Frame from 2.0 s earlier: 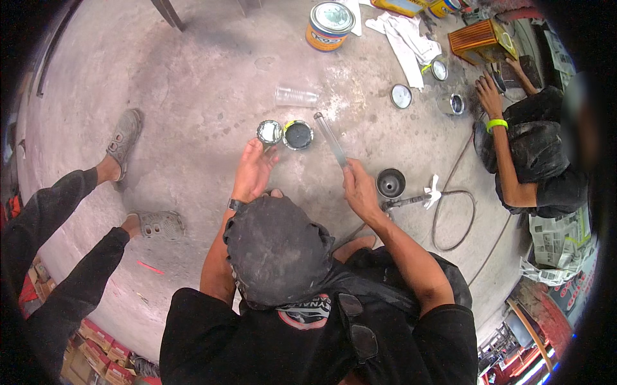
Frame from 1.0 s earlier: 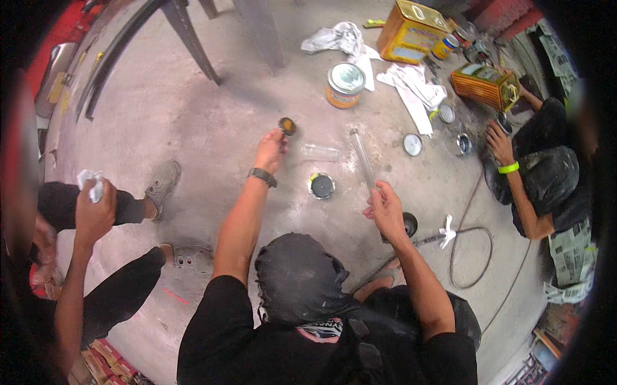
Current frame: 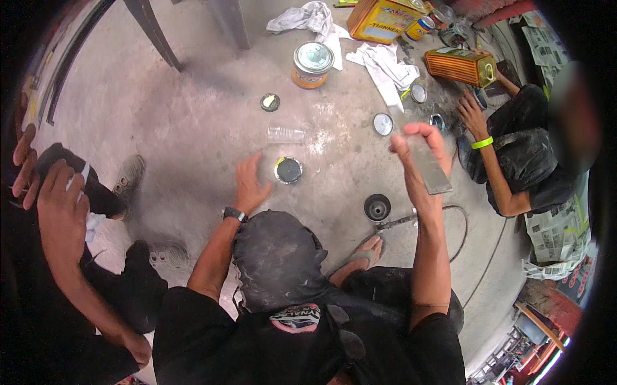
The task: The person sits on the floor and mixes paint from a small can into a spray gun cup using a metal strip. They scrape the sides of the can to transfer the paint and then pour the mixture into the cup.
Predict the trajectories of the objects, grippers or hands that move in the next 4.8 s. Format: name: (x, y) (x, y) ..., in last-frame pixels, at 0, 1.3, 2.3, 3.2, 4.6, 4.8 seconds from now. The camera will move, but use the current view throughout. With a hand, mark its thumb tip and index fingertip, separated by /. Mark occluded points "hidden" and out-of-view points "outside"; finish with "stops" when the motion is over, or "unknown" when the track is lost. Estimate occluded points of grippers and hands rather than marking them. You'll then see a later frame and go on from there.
small paint can with yellow-green tape: (288, 170) (407, 138) (392, 135) (396, 131) (392, 123) (392, 115)
flat metal stirring strip: (424, 162) (557, 143) (489, 119) (492, 128) (487, 121) (499, 111)
left hand: (266, 178)/(258, 153) (397, 169)/(406, 104) (383, 162)/(394, 103) (390, 160)/(398, 101) (385, 152)/(394, 93) (395, 147)/(390, 86)
right hand: (397, 137)/(403, 131) (549, 145)/(519, 126) (446, 144)/(446, 129) (447, 141)/(441, 134) (447, 132)/(440, 124) (500, 107)/(475, 105)

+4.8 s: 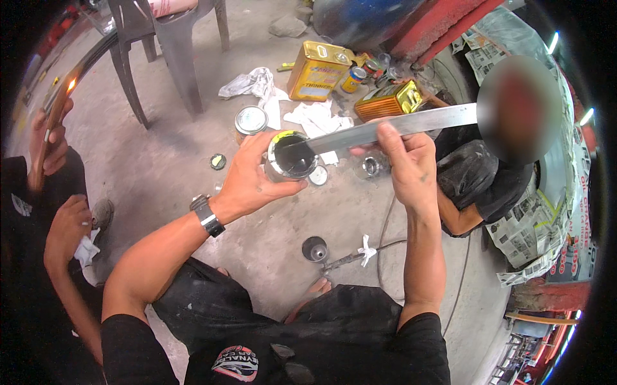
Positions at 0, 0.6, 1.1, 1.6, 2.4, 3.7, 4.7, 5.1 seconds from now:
small paint can with yellow-green tape: (290, 157) (295, 153) (293, 154) (291, 154) (287, 154) (289, 156) (307, 144) (279, 180)
flat metal stirring strip: (384, 129) (372, 134) (363, 134) (360, 136) (355, 131) (371, 128) (346, 108) (299, 170)
left hand: (300, 184)/(292, 135) (307, 183)/(296, 135) (300, 180)/(288, 135) (302, 182)/(289, 138) (296, 179)/(280, 138) (297, 176)/(281, 134) (309, 161)/(287, 126) (280, 196)/(266, 170)
right hand: (380, 125)/(362, 132) (394, 127)/(375, 132) (380, 128)/(364, 132) (376, 129)/(359, 136) (367, 125)/(350, 132) (353, 129)/(342, 138) (366, 123)/(340, 134) (368, 179)/(362, 191)

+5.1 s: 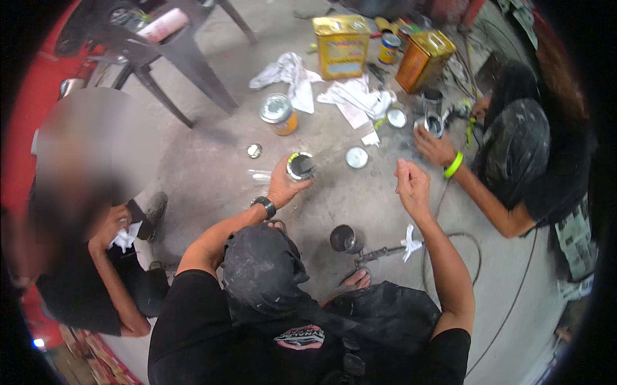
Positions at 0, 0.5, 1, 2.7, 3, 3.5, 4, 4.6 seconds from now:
small paint can with yellow-green tape: (300, 167) (300, 150) (298, 149) (298, 150) (298, 150) (295, 153) (286, 153) (281, 154)
flat metal stirring strip: (326, 154) (334, 137) (336, 137) (321, 139) (322, 138) (319, 142) (303, 148) (297, 154)
clear plastic cup: (259, 177) (259, 177) (259, 177) (304, 185) (317, 180) stops
left hand: (311, 181)/(296, 155) (312, 164)/(301, 143) (313, 168)/(293, 142) (309, 196)/(300, 175) (322, 193)/(315, 171) (308, 171)/(293, 143) (303, 170)/(292, 143) (299, 171)/(288, 143)
right hand: (400, 161)/(397, 175) (404, 211)/(409, 224) (343, 173)/(352, 172) (310, 142)/(314, 147) (310, 140)/(316, 141) (312, 145)/(314, 139) (300, 152)/(298, 145) (294, 155)/(292, 150)

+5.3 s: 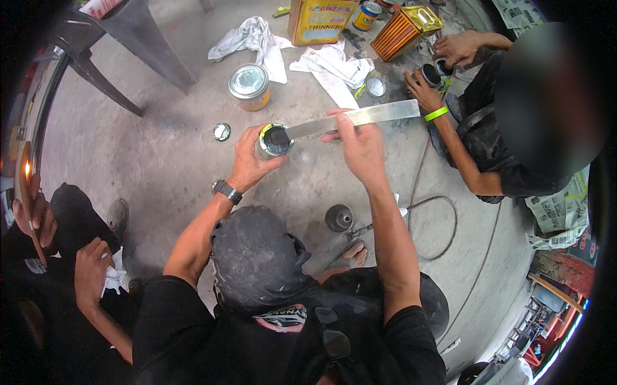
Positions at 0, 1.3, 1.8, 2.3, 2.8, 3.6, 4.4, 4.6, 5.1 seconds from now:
small paint can with yellow-green tape: (274, 141) (296, 155) (300, 156) (304, 156) (305, 157) (307, 158) (300, 154) stops
flat metal stirring strip: (347, 118) (341, 143) stops
left hand: (283, 157)/(271, 125) (278, 170)/(281, 136) (277, 169)/(284, 134) (277, 168)/(287, 134) (276, 169)/(289, 134) (277, 169)/(293, 135) (274, 168)/(283, 134) (274, 168)/(283, 134) (275, 168)/(289, 135)
right hand: (338, 117)/(326, 117) (331, 146)/(333, 155) (330, 146)/(328, 147) (334, 146)/(333, 156) (333, 147)/(334, 155) (332, 148)/(329, 143) (334, 147)/(334, 157) stops

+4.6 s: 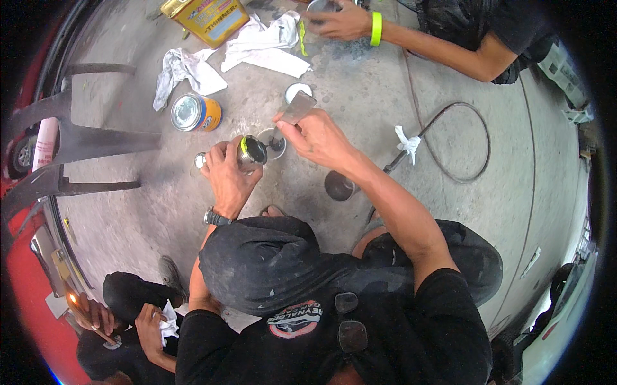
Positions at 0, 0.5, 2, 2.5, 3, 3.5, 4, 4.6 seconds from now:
flat metal stirring strip: (290, 116) (289, 117) (292, 118) (304, 125) (299, 125) (289, 123) (288, 128) (289, 130)
right hand: (281, 124)/(292, 130) (280, 124)/(293, 131) (284, 128)/(294, 134) (293, 133)/(286, 125) (290, 130)/(286, 122) (286, 131)/(280, 122) (285, 135)/(288, 135) (287, 135)/(281, 128)

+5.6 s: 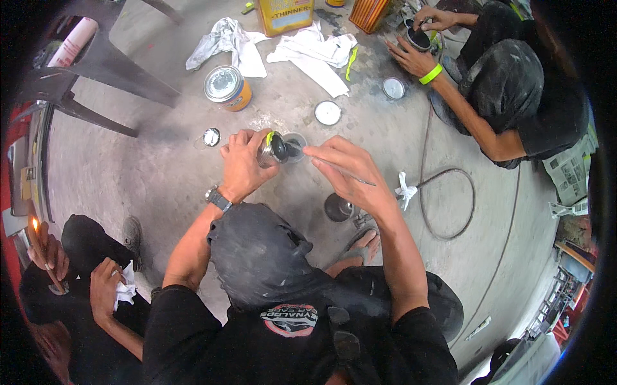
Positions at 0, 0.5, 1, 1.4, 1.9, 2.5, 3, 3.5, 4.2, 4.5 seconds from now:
small paint can with yellow-green tape: (272, 148) (268, 146) (263, 144) (204, 132) (207, 110) stops
small paint-stained can lid: (211, 137) (211, 137) (211, 137) (211, 137) (211, 137) (215, 136) (222, 130) (229, 121) stops
flat metal stirring strip: (333, 165) (332, 175) (328, 158) (322, 151) stops
left hand: (272, 168)/(269, 132) (271, 166)/(263, 131) (275, 162)/(255, 131) (224, 136)/(197, 128) (219, 113)/(193, 111) (208, 149)/(215, 147) (210, 144)/(219, 137) (219, 134)/(227, 131) (228, 123)/(230, 124) (229, 127)/(233, 126)
right hand: (318, 166)/(310, 151) (316, 174)/(305, 159) (313, 158)/(304, 146) (315, 152)/(307, 143) (320, 151)/(313, 141) (313, 147)/(305, 137) (315, 151)/(308, 142) stops

